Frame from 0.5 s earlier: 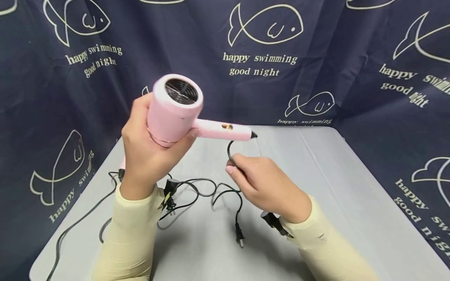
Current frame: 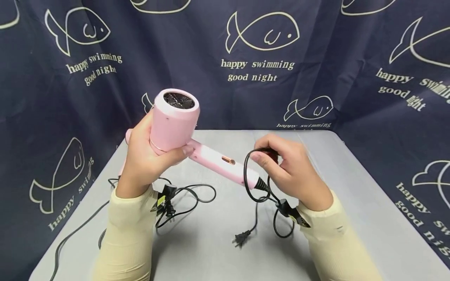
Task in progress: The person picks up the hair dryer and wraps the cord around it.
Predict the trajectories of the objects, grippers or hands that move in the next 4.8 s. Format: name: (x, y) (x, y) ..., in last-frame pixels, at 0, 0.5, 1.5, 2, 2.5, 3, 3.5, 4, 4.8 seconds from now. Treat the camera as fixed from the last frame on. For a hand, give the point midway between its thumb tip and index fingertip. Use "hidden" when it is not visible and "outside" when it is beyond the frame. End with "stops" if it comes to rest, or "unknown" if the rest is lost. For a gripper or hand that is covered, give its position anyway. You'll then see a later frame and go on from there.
pink hair dryer with gold ring and black cord: (183, 137) (164, 123) (182, 133) (177, 135) (182, 138) (203, 147) (184, 131) (168, 113) (177, 120)
left hand: (189, 131) (170, 116) (187, 127) (181, 129) (190, 133) (207, 149) (190, 128) (171, 109) (178, 113)
right hand: (257, 158) (230, 169) (261, 151) (248, 155) (242, 159) (260, 147) (227, 169) (227, 175) (245, 159)

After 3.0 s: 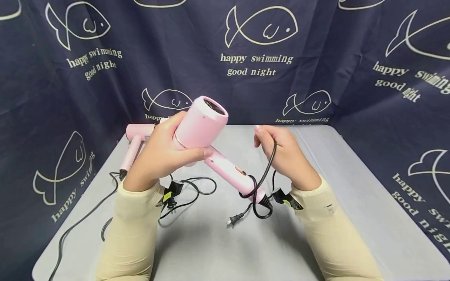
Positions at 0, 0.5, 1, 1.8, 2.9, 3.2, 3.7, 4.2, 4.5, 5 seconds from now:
pink hair dryer with gold ring and black cord: (204, 138) (186, 122) (170, 104) (179, 111) (182, 115) (174, 109) (170, 107) (182, 112) (190, 118) (191, 121)
left hand: (208, 139) (192, 118) (173, 99) (180, 105) (188, 110) (179, 105) (176, 103) (188, 109) (195, 117) (197, 118)
right hand: (260, 138) (228, 160) (227, 166) (245, 148) (244, 144) (229, 157) (238, 169) (254, 142) (261, 135) (251, 138)

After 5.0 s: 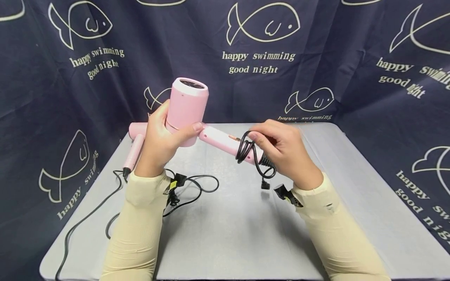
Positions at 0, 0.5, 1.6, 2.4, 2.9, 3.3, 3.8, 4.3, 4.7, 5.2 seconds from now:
pink hair dryer with gold ring and black cord: (193, 119) (181, 110) (184, 111) (192, 119) (178, 108) (175, 105) (179, 106) (196, 119) (199, 121) (195, 118)
left hand: (199, 116) (186, 104) (188, 106) (197, 116) (185, 103) (181, 101) (182, 101) (201, 116) (204, 121) (200, 116)
right hand: (253, 136) (233, 154) (252, 138) (250, 129) (236, 150) (234, 163) (247, 148) (254, 136) (256, 131) (242, 146)

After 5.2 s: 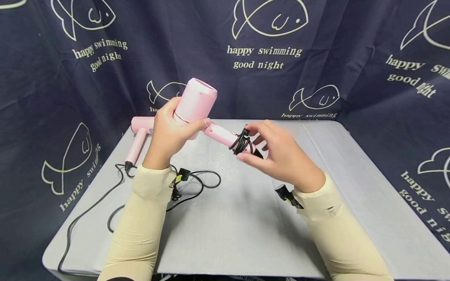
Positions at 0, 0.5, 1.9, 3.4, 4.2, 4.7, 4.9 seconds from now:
pink hair dryer with gold ring and black cord: (199, 114) (203, 115) (283, 99) (298, 126) (297, 128) (301, 127) (301, 127)
white hair dryer with black cord: hidden hidden (178, 121) (178, 121) (173, 122) (176, 115) (183, 99)
left hand: (205, 112) (207, 113) (199, 109) (178, 132) (174, 139) (177, 136) (188, 127)
right hand: (247, 143) (244, 146) (306, 120) (316, 141) (311, 147) (322, 136) (321, 125)

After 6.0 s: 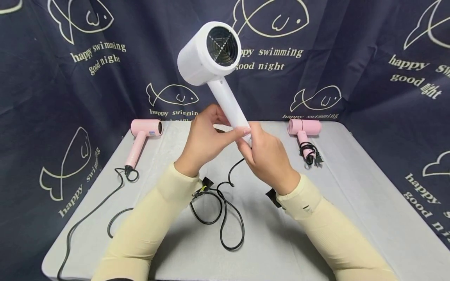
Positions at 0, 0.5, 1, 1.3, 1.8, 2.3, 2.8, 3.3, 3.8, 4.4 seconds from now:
white hair dryer with black cord: (212, 72) (200, 100) (190, 128) (188, 124) (172, 108) (173, 110) (176, 118) (153, 109) (119, 98) (137, 104)
left hand: (242, 124) (181, 95) (194, 111) (189, 107) (169, 93) (171, 96) (174, 103) (146, 94) (88, 93) (128, 89)
right hand: (247, 133) (254, 146) (255, 158) (253, 152) (245, 149) (232, 171) (240, 134) (246, 136) (245, 164) (234, 150)

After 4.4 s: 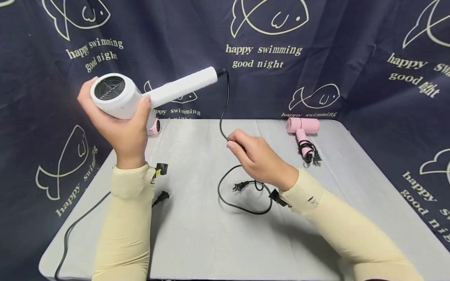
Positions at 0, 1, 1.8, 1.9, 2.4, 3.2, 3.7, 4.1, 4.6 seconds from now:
white hair dryer with black cord: (135, 101) (159, 114) (143, 106) (146, 107) (159, 115) (147, 108) (137, 105) (154, 112) (166, 121)
left hand: (126, 86) (157, 96) (135, 92) (139, 92) (157, 98) (143, 92) (131, 91) (152, 96) (168, 104)
right hand: (233, 148) (238, 120) (225, 174) (230, 165) (243, 106) (225, 156) (223, 167) (235, 137) (246, 107)

